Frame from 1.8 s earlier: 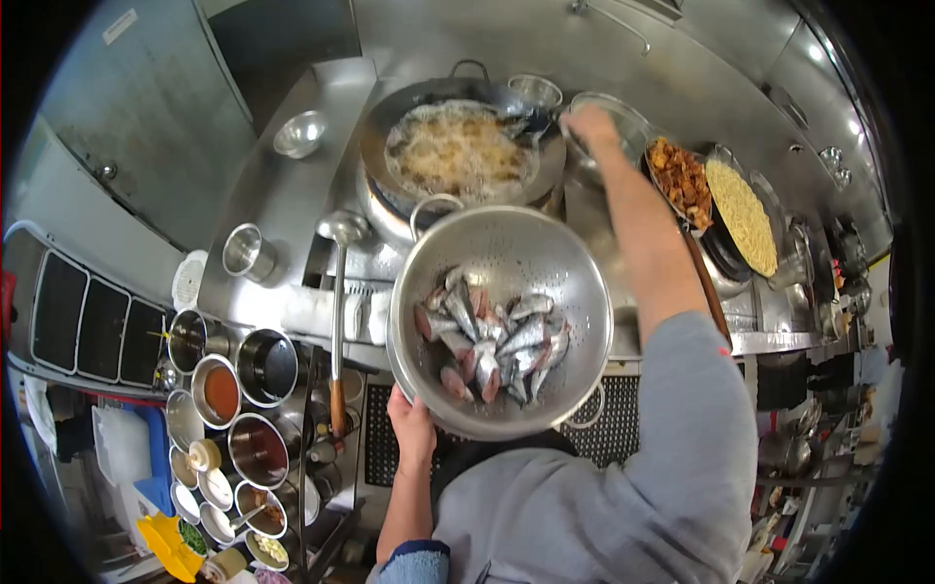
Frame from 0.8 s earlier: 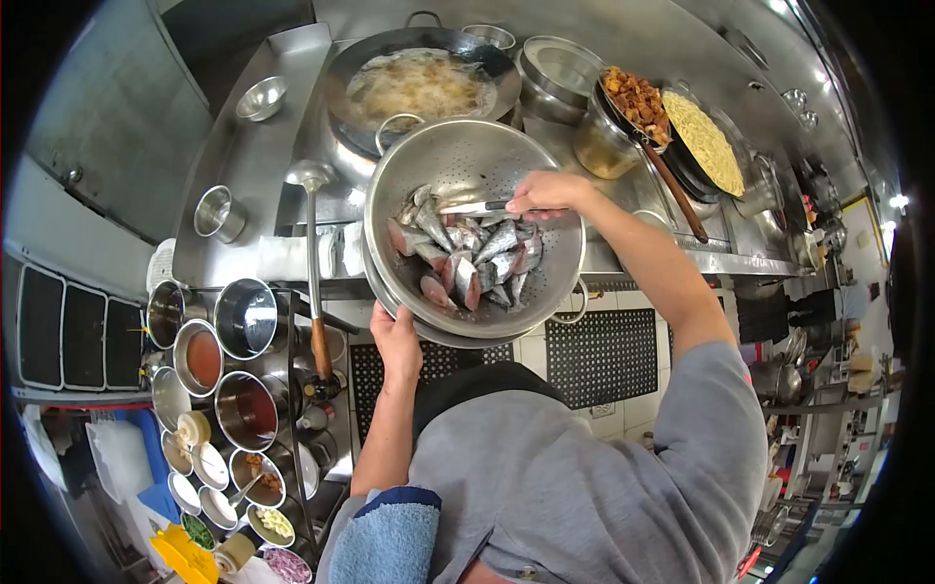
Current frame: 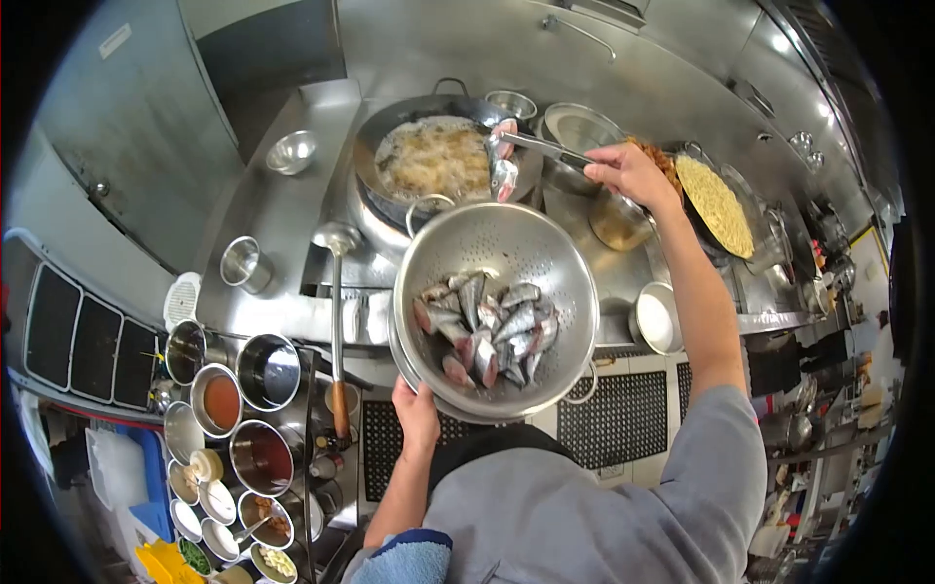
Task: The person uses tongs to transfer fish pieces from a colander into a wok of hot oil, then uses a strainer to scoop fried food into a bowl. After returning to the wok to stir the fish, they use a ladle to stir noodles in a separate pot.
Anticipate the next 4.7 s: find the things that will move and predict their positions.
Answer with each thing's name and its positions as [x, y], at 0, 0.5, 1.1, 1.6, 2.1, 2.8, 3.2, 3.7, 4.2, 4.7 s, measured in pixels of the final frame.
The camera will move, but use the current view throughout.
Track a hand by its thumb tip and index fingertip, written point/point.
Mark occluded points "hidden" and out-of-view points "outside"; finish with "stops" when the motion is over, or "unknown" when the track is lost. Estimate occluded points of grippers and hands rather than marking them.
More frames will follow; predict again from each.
metal tongs with black grips: [552, 149] [450, 172] [555, 277] [533, 307] [528, 287] [519, 271] [546, 225] [521, 150] [560, 266] [539, 291]
raw fish piece: [501, 161] [437, 186] hidden hidden hidden hidden hidden hidden hidden hidden
raw fish piece: hidden hidden hidden hidden [488, 298] [485, 283] [499, 224] [505, 167] hidden hidden
right hand: [588, 171]/[583, 162] [481, 170]/[484, 163] [592, 286]/[588, 262] [568, 310]/[573, 296] [566, 288]/[565, 274] [543, 278]/[555, 281] [585, 236]/[592, 249] [539, 159]/[550, 153] [594, 269]/[594, 248] [569, 289]/[566, 273]

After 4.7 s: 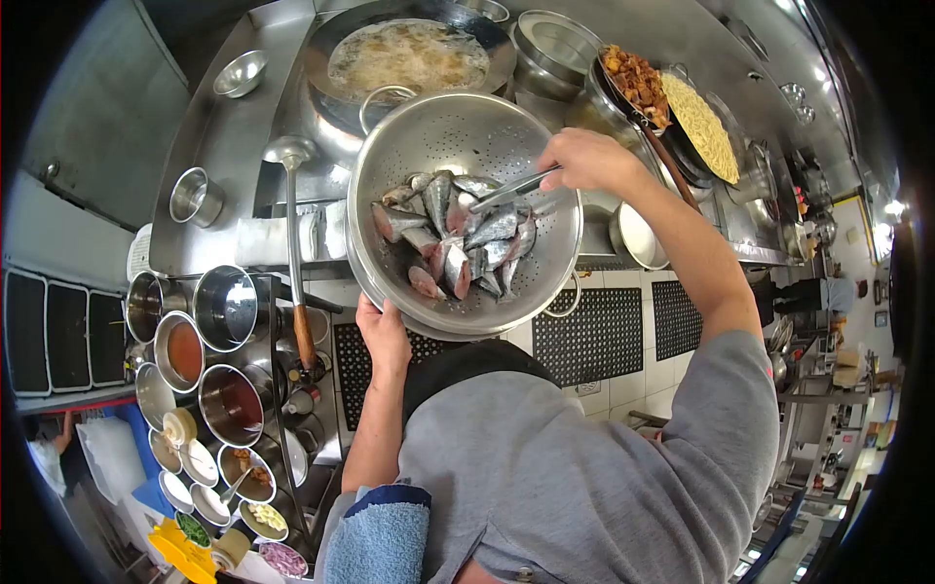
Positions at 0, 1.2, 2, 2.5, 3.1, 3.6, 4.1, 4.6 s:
metal tongs with black grips: [516, 188] [366, 25] [533, 142] [509, 183] [549, 256] [546, 216] [546, 246] [570, 247]
raw fish piece: [479, 187] [337, 56] hidden hidden hidden hidden hidden hidden
right hand: [551, 186]/[546, 170] [396, 29]/[400, 18] [571, 144]/[573, 122] [551, 191]/[557, 172] [588, 277]/[588, 256] [576, 224]/[579, 202] [580, 262]/[586, 248] [607, 261]/[609, 242]

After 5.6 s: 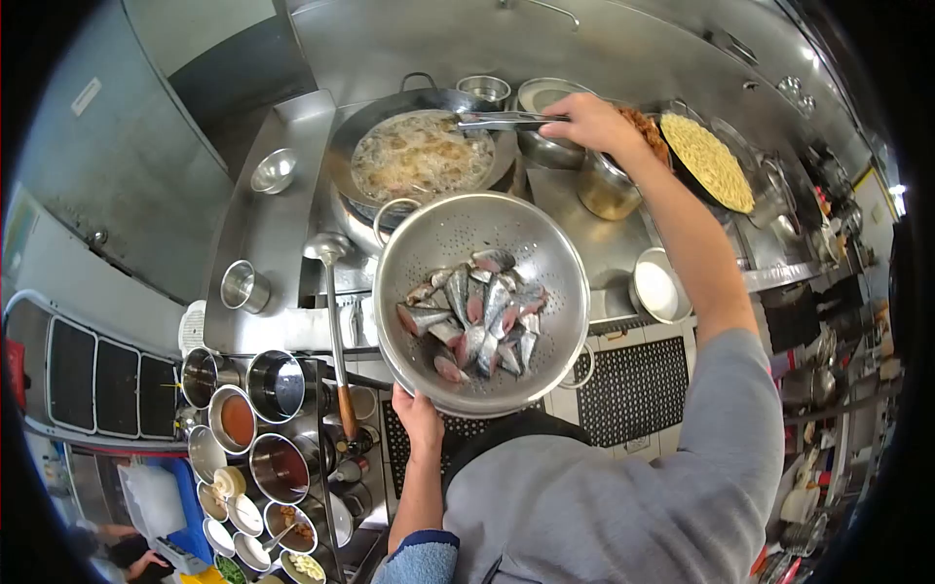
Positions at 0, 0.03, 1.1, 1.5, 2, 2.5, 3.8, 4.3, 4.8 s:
steel colander nested in a bowl: [482, 304] [482, 302] [484, 307] [494, 342] [644, 433] [778, 472] [789, 527] stops
metal tongs with black grips: [511, 120] [501, 119] [591, 221] [617, 355] [720, 505] [793, 543] [794, 557] [764, 430] [563, 401]
left hand: [426, 378]/[419, 368] [426, 377]/[419, 367] [419, 374]/[415, 364] [393, 348]/[395, 339] [564, 403]/[572, 388] [767, 411]/[766, 407] [773, 494]/[769, 496] [680, 459]/[677, 457] [571, 453]/[570, 439]
right hand: [549, 131]/[547, 117] [537, 128]/[538, 114] [591, 262]/[600, 268] [579, 377]/[577, 363] [685, 495]/[676, 490] [772, 534]/[774, 527] [780, 552]/[777, 554] [746, 457]/[754, 446] [574, 443]/[580, 411]

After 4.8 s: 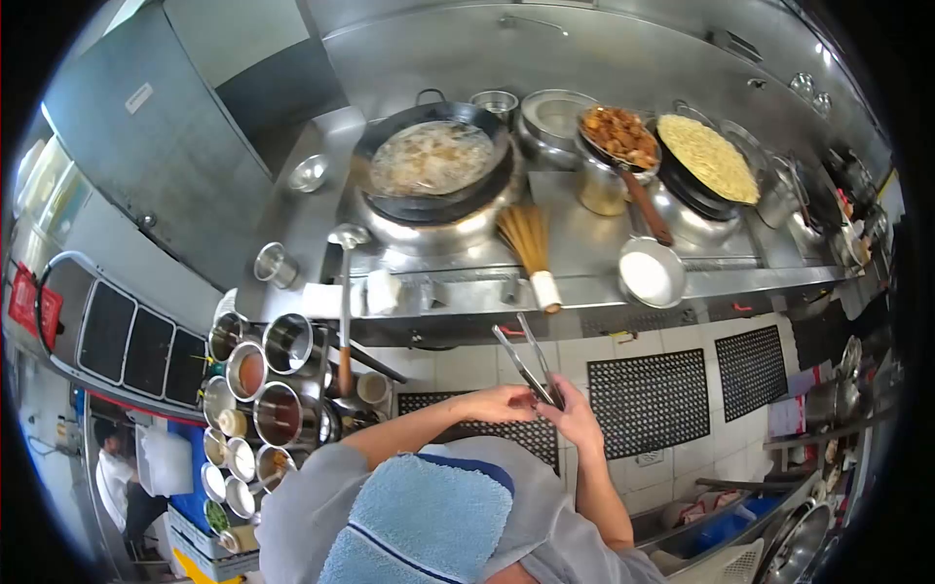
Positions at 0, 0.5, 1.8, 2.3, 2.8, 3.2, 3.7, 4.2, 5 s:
metal tongs with black grips: [529, 364] [462, 291] [466, 282] [466, 282] [466, 282] [466, 282] [466, 282] [458, 286] [489, 267]
left hand: [534, 417]/[538, 406] [447, 355]/[448, 348] [430, 337]/[429, 336] [434, 338]/[431, 336] [436, 335]/[433, 334] [432, 336]/[430, 335] [419, 260]/[419, 254] [423, 196]/[419, 198] [426, 194]/[419, 201]
right hand: [540, 409]/[549, 378] [466, 319]/[488, 297] [526, 334]/[521, 336] [525, 336]/[519, 338] [527, 336]/[520, 338] [528, 336]/[520, 339] [529, 341]/[523, 349] [462, 323]/[484, 296] [487, 297]/[504, 291]

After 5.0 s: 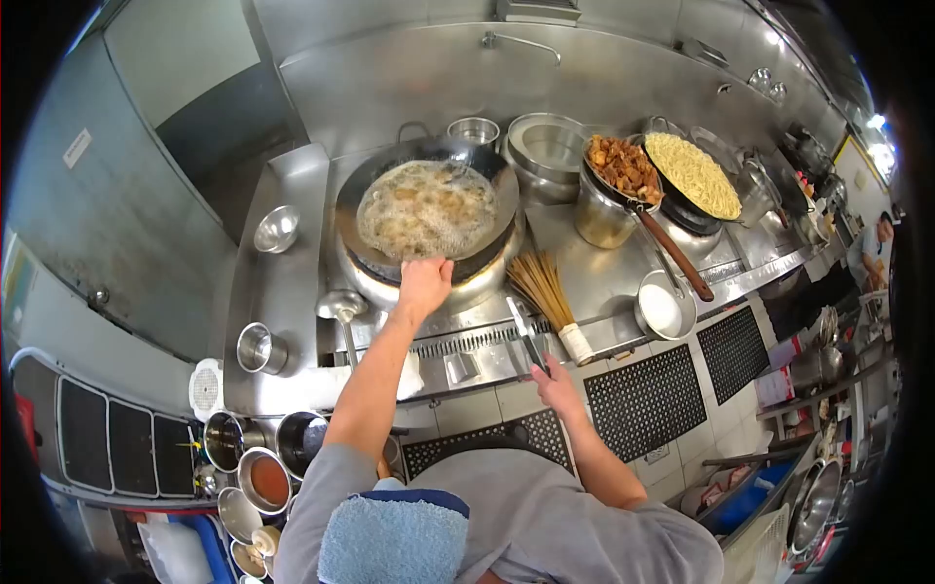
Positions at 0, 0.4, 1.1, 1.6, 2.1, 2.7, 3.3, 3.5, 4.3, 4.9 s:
metal tongs with black grips: [529, 336] [522, 344] [698, 424] [800, 464] [819, 526] [829, 504] [818, 514] [825, 513] [833, 511] [821, 515]
black two-handled frying wok: [427, 206] [426, 206] [452, 211] hidden hidden hidden hidden hidden hidden hidden
left hand: [451, 264]/[441, 271] [452, 264]/[442, 272] [454, 260]/[446, 253] [716, 425]/[711, 418] [689, 407]/[685, 410] [735, 407]/[731, 407] [740, 413]/[737, 413] [738, 411]/[735, 411] [733, 412]/[730, 414] [728, 408]/[725, 411]
right hand: [532, 368]/[541, 354] [525, 371]/[530, 364] [671, 446]/[656, 449] [779, 480]/[775, 477] [799, 542]/[798, 548] [815, 522]/[814, 527] [808, 531]/[804, 538] [814, 529]/[812, 538] [822, 526]/[817, 534] [810, 530]/[806, 538]

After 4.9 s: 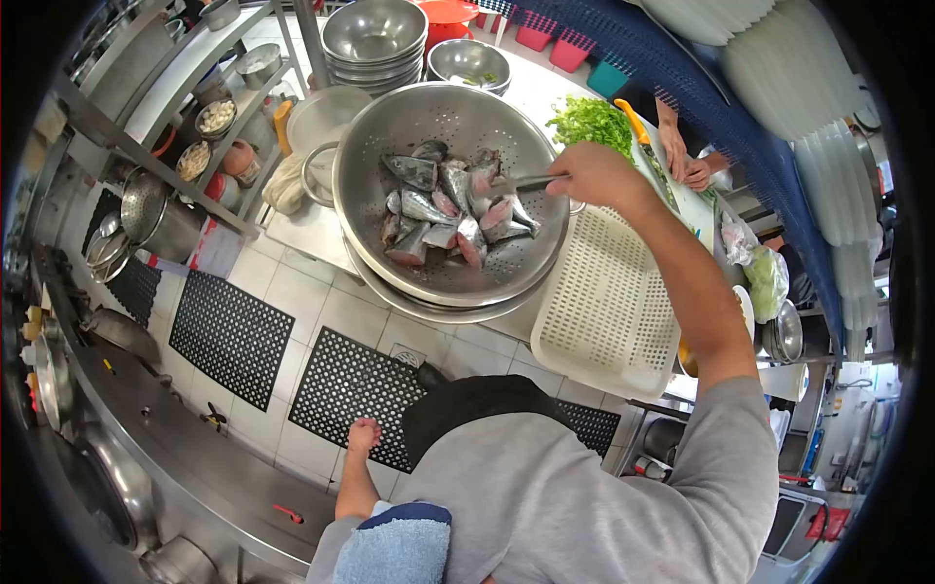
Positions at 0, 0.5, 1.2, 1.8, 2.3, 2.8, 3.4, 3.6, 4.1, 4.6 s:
metal tongs with black grips: [523, 182] [545, 217] [529, 162] [571, 175] outside outside outside outside [537, 298] [523, 224]
raw fish piece: hidden hidden [484, 172] [512, 204] outside outside hidden hidden hidden hidden
left hand: [370, 423]/[376, 422] [373, 427]/[377, 426] [371, 421]/[374, 423] [424, 473]/[425, 470] [571, 527]/[574, 524] [635, 500]/[636, 499] [635, 503]/[633, 500] [616, 525]/[615, 522] [551, 541]/[550, 539] [512, 542]/[512, 541]
right hand: [553, 189]/[562, 179] [575, 213]/[577, 193] [575, 164]/[576, 150] [624, 179]/[620, 157] outside outside outside outside [585, 289]/[579, 253] [559, 228]/[538, 207]

